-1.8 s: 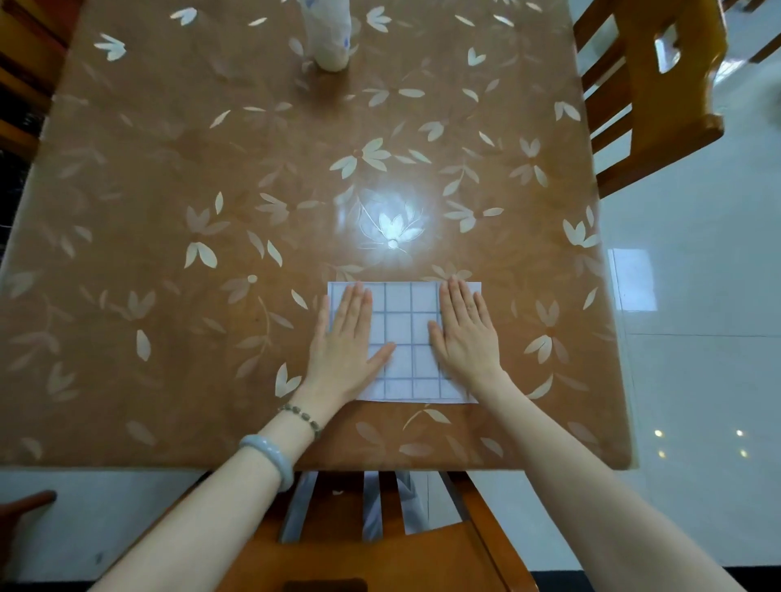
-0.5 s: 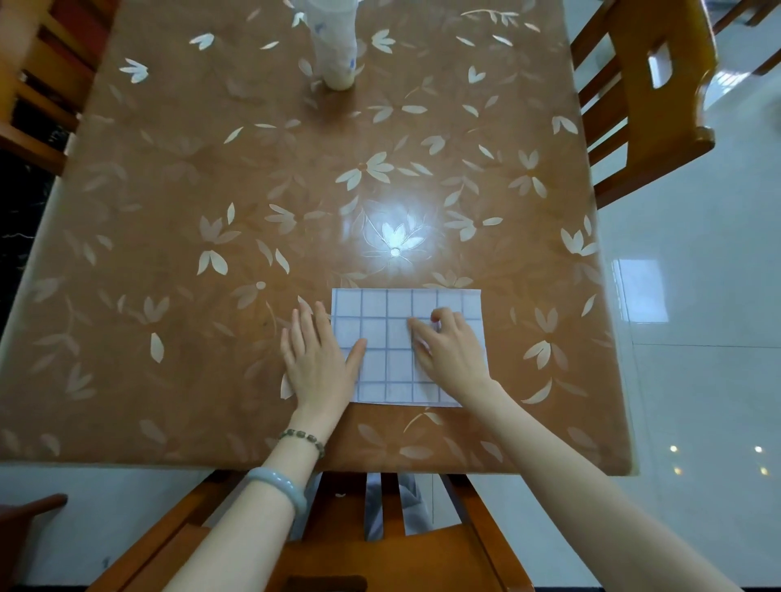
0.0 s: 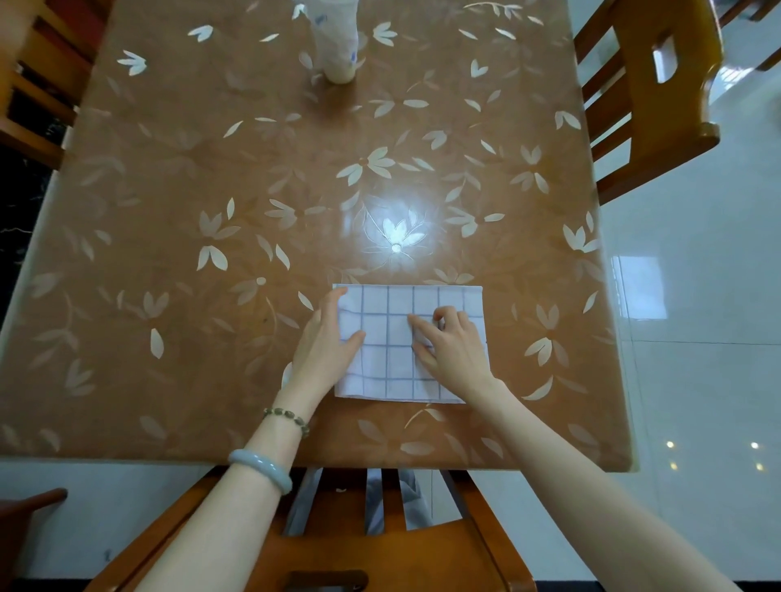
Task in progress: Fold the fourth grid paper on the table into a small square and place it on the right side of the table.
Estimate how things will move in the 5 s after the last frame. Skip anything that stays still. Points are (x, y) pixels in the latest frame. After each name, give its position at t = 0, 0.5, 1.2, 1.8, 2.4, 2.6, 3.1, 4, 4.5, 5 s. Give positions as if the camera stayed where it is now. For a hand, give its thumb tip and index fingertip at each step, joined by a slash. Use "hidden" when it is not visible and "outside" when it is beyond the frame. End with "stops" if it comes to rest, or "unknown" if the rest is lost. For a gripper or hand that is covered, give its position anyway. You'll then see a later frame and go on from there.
white grid paper: (409, 343) (359, 334) (350, 335) (375, 341) (389, 336) (391, 337) stops
left hand: (359, 329)/(345, 290) (292, 326)/(300, 300) (292, 364)/(288, 303) (342, 362)/(341, 295) (420, 368)/(431, 302) (445, 372)/(430, 303) (390, 348)/(369, 292) (385, 324)/(371, 280) (381, 355)/(357, 319) (383, 354)/(347, 307)
right hand: (421, 341)/(417, 320) (373, 344)/(367, 320) (350, 370)/(355, 287) (350, 366)/(358, 280) (438, 327)/(414, 308) (439, 328)/(414, 310) (427, 333)/(416, 309) (402, 318)/(416, 285) (406, 357)/(420, 324) (411, 339)/(413, 319)

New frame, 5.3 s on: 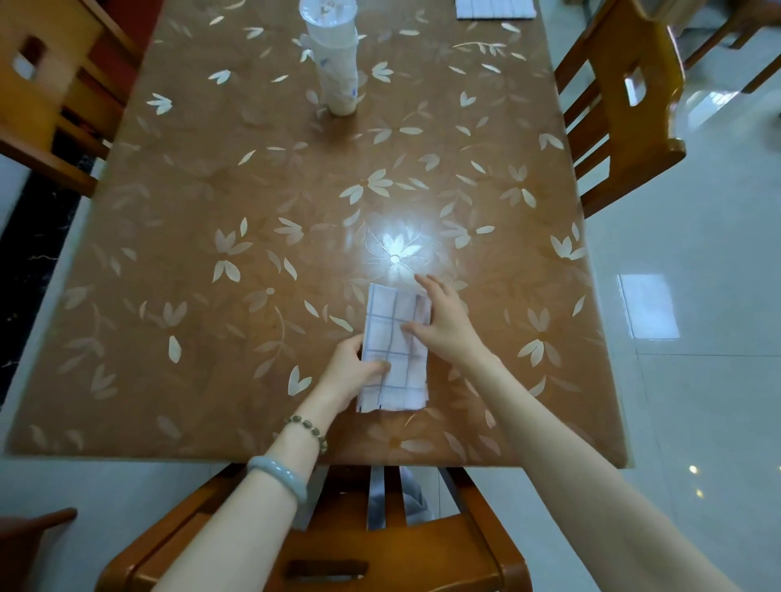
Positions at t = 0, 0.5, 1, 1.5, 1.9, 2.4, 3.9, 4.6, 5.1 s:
white grid paper: (395, 348) (380, 386) (502, 453) outside outside outside outside outside outside
left hand: (391, 364)/(390, 340) (358, 422)/(371, 389) (429, 434)/(431, 419) (776, 525)/(753, 486) outside outside outside outside outside
right hand: (404, 324)/(415, 278) (424, 359)/(424, 354) (565, 482)/(568, 484) outside outside outside outside outside outside

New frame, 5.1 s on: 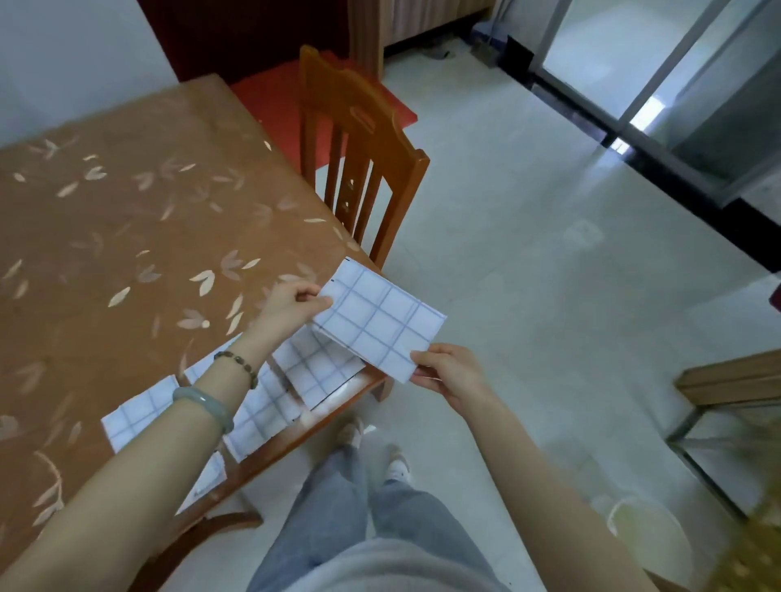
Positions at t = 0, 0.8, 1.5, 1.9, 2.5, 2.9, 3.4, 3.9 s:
folded white grid paper: (146, 427) (146, 427) (146, 427) (146, 427) (146, 427) (146, 427) (163, 444) (178, 440)
folded white grid paper: (254, 405) (254, 405) (254, 405) (254, 405) (242, 391) (252, 387) stops
folded white grid paper: (317, 363) (317, 363) (307, 342) (312, 348) stops
left hand: (330, 300)/(327, 301) (343, 282)/(336, 265) (342, 358)/(316, 347) (349, 362)/(328, 353) (273, 399)/(249, 394) (285, 401)/(264, 389) (226, 428)/(182, 423) (245, 425)/(198, 421)
right hand: (412, 359)/(414, 357) (377, 346)/(388, 356) (376, 346)/(370, 323) (375, 347)/(372, 327) (331, 383)/(318, 357) (330, 388)/(329, 366) (338, 365)/(337, 332) (341, 368)/(338, 333)

